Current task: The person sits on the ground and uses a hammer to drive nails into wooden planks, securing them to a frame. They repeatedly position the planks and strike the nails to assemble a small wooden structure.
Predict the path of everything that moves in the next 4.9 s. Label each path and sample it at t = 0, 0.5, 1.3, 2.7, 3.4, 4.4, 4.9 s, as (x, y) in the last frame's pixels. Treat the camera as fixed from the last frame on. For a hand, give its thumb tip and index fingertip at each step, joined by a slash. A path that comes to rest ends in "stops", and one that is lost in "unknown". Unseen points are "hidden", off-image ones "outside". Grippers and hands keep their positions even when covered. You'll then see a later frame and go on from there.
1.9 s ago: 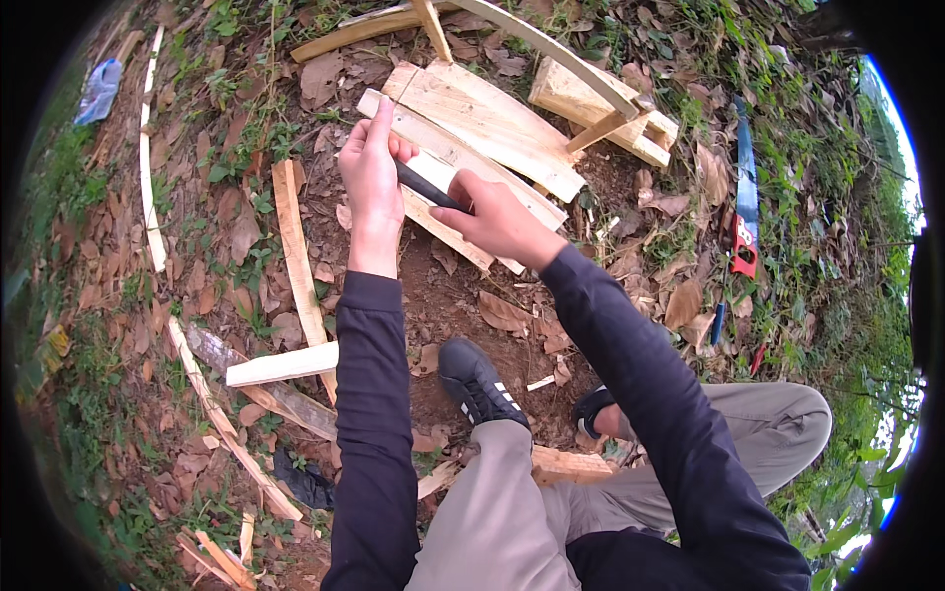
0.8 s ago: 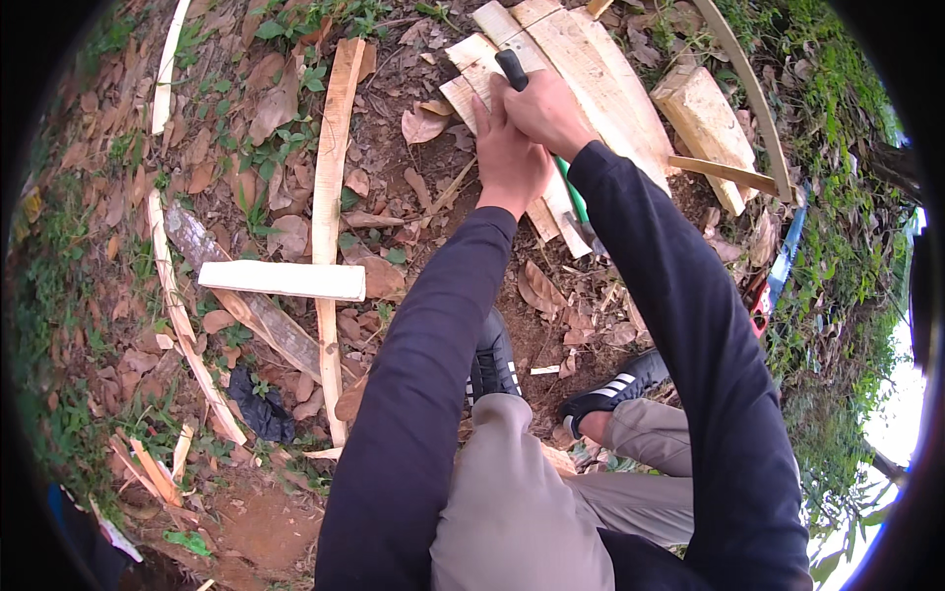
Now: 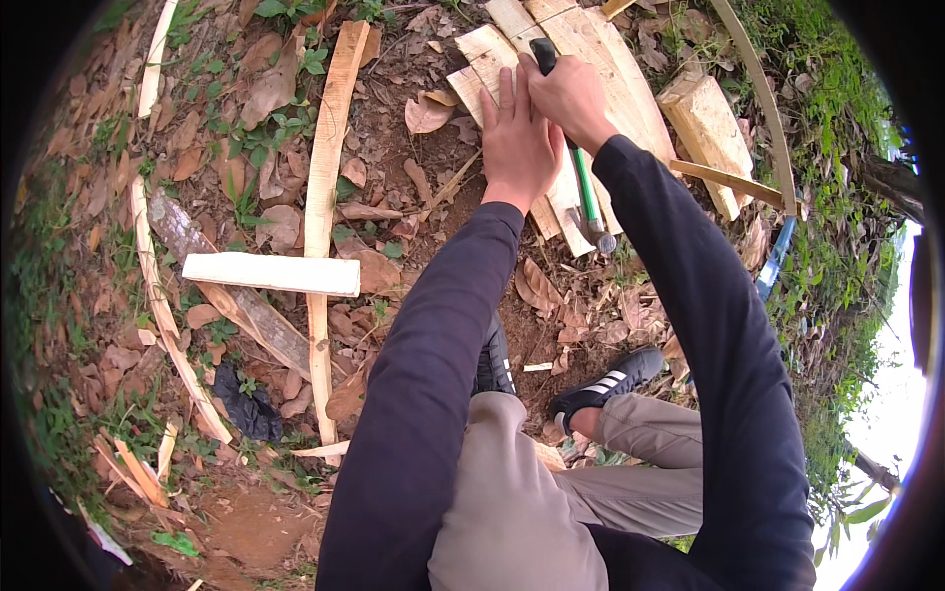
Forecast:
green and black claw hammer: (576, 151) (603, 155) (620, 288) (614, 179) (580, 152) (577, 158) (646, 242)
left hand: (555, 123)/(540, 77) (556, 117)/(535, 70) (559, 116)/(539, 70) (564, 110)/(566, 72) (560, 101)/(543, 65) (560, 99)/(530, 62) (602, 124)/(570, 69)
right hand: (523, 58)/(550, 87) (576, 47)/(593, 95) (646, 279)/(623, 296) (601, 52)/(603, 97) (543, 35)/(559, 71) (535, 61)/(567, 51) (676, 170)/(669, 229)

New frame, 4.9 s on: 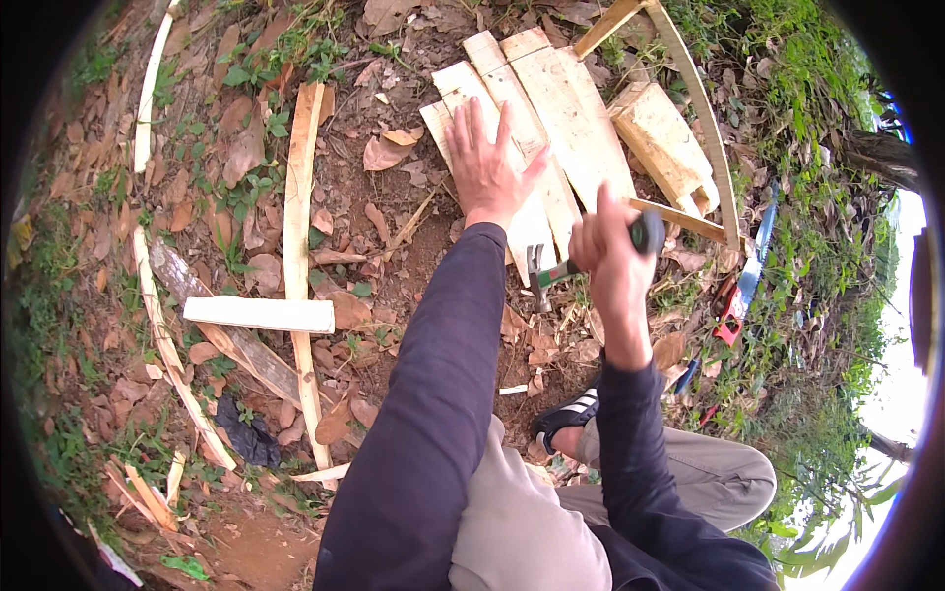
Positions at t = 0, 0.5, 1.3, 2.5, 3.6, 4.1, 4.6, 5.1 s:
green and black claw hammer: (579, 263) (564, 308) (572, 316) (604, 266) (594, 260) (619, 251) (581, 225) (546, 337)
small chair-like frame of wooden planks: (543, 145) (543, 145) (543, 145) (543, 145) (543, 145) (594, 142) (588, 139) (605, 119)
left hand: (548, 149)/(511, 100) (549, 148)/(511, 103) (550, 148)/(513, 102) (550, 123)/(516, 88) (504, 195)/(517, 170) (669, 24)/(652, 44) (646, 43)/(661, 42) outside
right hand: (604, 187)/(602, 247) (554, 318)/(573, 352) (568, 310)/(575, 344) (593, 234)/(610, 261) (542, 241)/(549, 244) (584, 201)/(581, 197) (557, 189)/(549, 189) (510, 367)/(511, 316)

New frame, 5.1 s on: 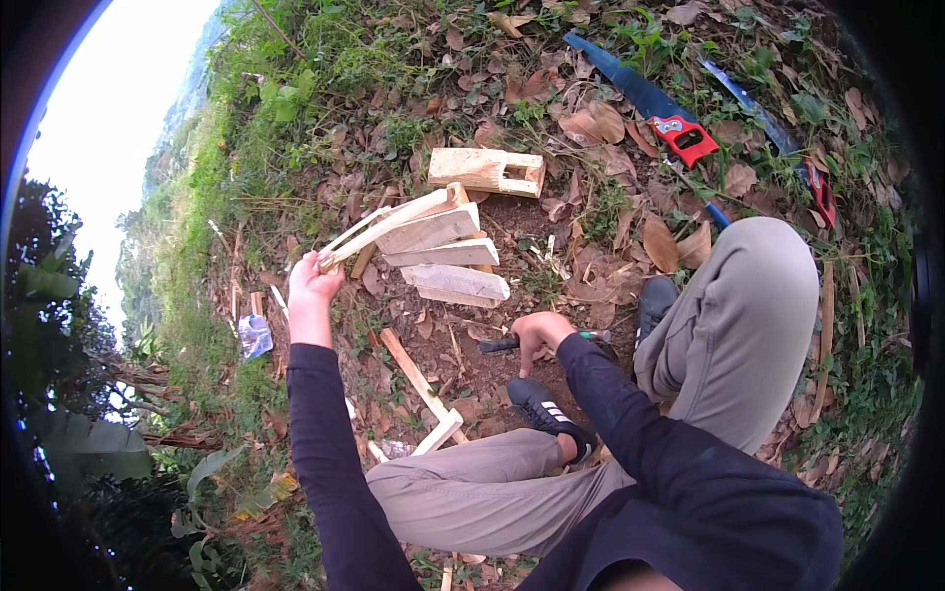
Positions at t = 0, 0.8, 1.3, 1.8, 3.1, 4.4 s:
green and black claw hammer: (543, 340) (545, 365) stops
small chair-like frame of wooden planks: (427, 245) (367, 285) (405, 300) (371, 321) (289, 360) (428, 252)
left hand: (310, 252)/(310, 254) (180, 367)/(212, 356) (279, 386)/(295, 390) (270, 421)/(285, 424) (319, 502)/(326, 496) (216, 350)/(231, 347)
right hand: (525, 375)/(525, 347) (451, 329)/(415, 358) (475, 332)/(449, 335) (447, 358)/(421, 360) (413, 435)/(387, 379) (491, 297)/(474, 332)

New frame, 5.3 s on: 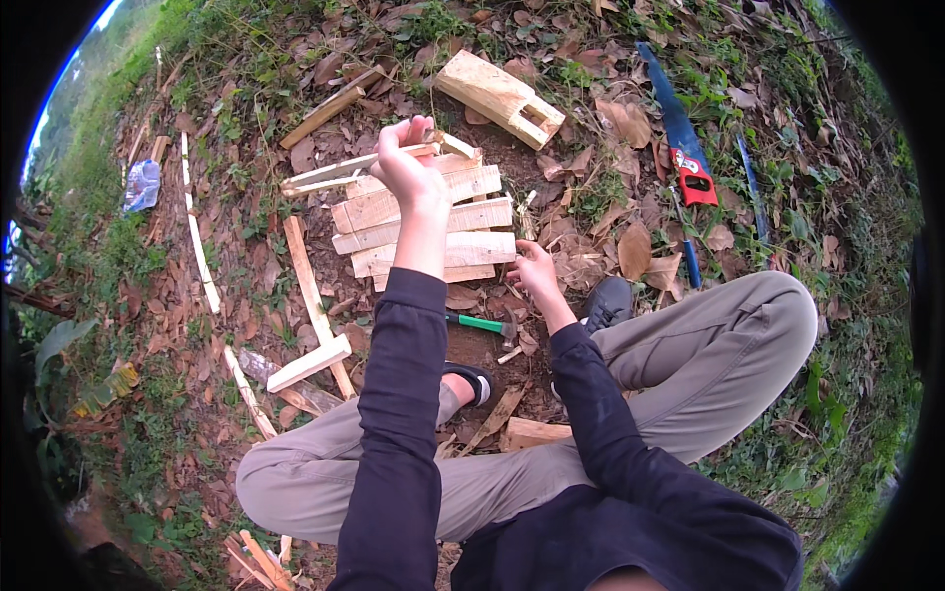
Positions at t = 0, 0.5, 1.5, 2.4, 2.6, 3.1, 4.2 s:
green and black claw hammer: (465, 321) (465, 321) (465, 321) (497, 272) (551, 265) (537, 267) (519, 265)
left hand: (397, 122)/(398, 126) (455, 201)/(442, 191) (486, 248)/(455, 213) (488, 286)/(483, 295) (541, 306)/(533, 285) (485, 252)/(456, 222) (472, 243)/(412, 236)
right hand: (519, 257)/(516, 244) (487, 243)/(501, 234) (495, 287)/(514, 299) (525, 276)/(545, 258) (528, 263)/(521, 268) (527, 266)/(542, 277) (506, 272)/(517, 281)

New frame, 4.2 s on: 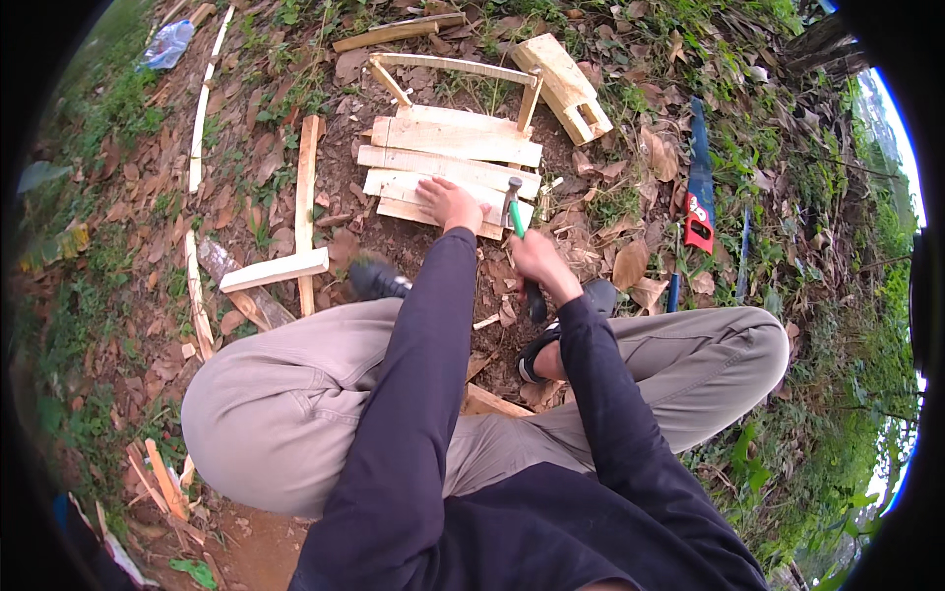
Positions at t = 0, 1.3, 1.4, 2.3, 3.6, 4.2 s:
green and black claw hammer: (523, 241) (518, 240) (520, 240) (525, 243) (490, 295) (487, 257)
left hand: (486, 206)/(432, 178) (538, 220)/(527, 237) (540, 223)/(532, 240) (528, 226)/(513, 238) (496, 182)/(479, 165) (487, 177)/(470, 162)
right hand: (515, 240)/(520, 253) (505, 281)/(513, 285) (503, 281)/(513, 283) (509, 268)/(518, 275) (491, 301)/(509, 304) (503, 281)/(510, 298)

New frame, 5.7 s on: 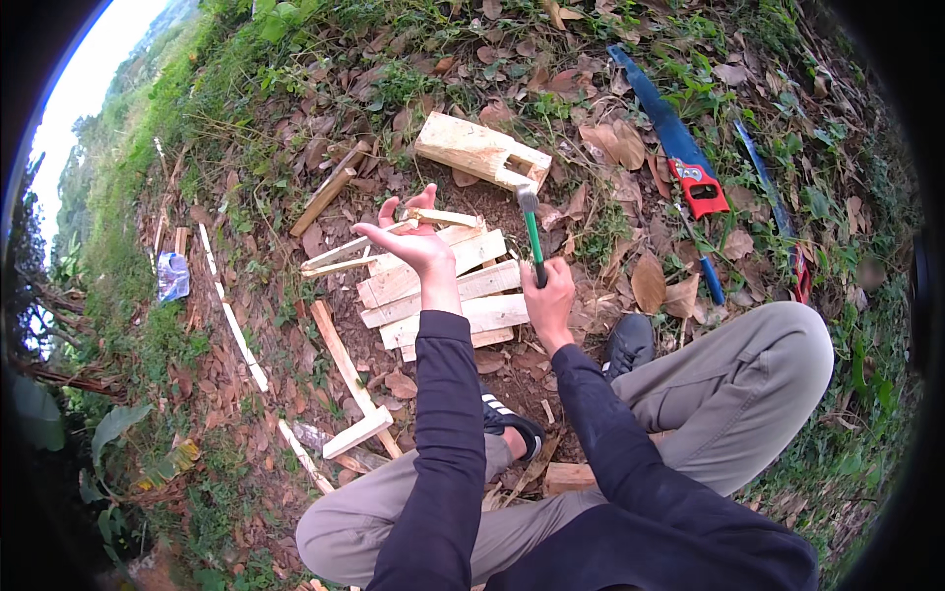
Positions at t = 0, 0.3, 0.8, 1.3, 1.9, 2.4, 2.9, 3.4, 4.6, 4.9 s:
green and black claw hammer: (534, 242) (467, 115) (440, 214) (485, 208) (467, 275) (584, 247) (583, 258) (608, 263) (585, 316) (583, 321)
small chair-like frame of wooden planks: (440, 278) (415, 282) (369, 348) (343, 386) (337, 370) (418, 288) (470, 258) (463, 266) stops
thick wooden block with a slot: (483, 152) (479, 150) (474, 216) (528, 213) (500, 261) (536, 250) hidden hidden hidden hidden
left hand: (353, 227)/(394, 199) (314, 278)/(333, 278) (226, 400)/(246, 414) (191, 442)/(207, 446) (151, 419)/(161, 421) (268, 256)/(286, 236) (359, 169)/(399, 152) (502, 243)/(464, 223) (510, 240)/(472, 221) (511, 234)/(473, 215)
right hand: (525, 266)/(538, 279) (470, 166)/(490, 135) (472, 243)/(465, 208) (524, 243)/(528, 212) (513, 288)/(496, 263) (557, 292)/(568, 292) (546, 290)/(562, 306) (590, 295)/(605, 304) (587, 352)/(600, 347) (578, 347)/(587, 350)

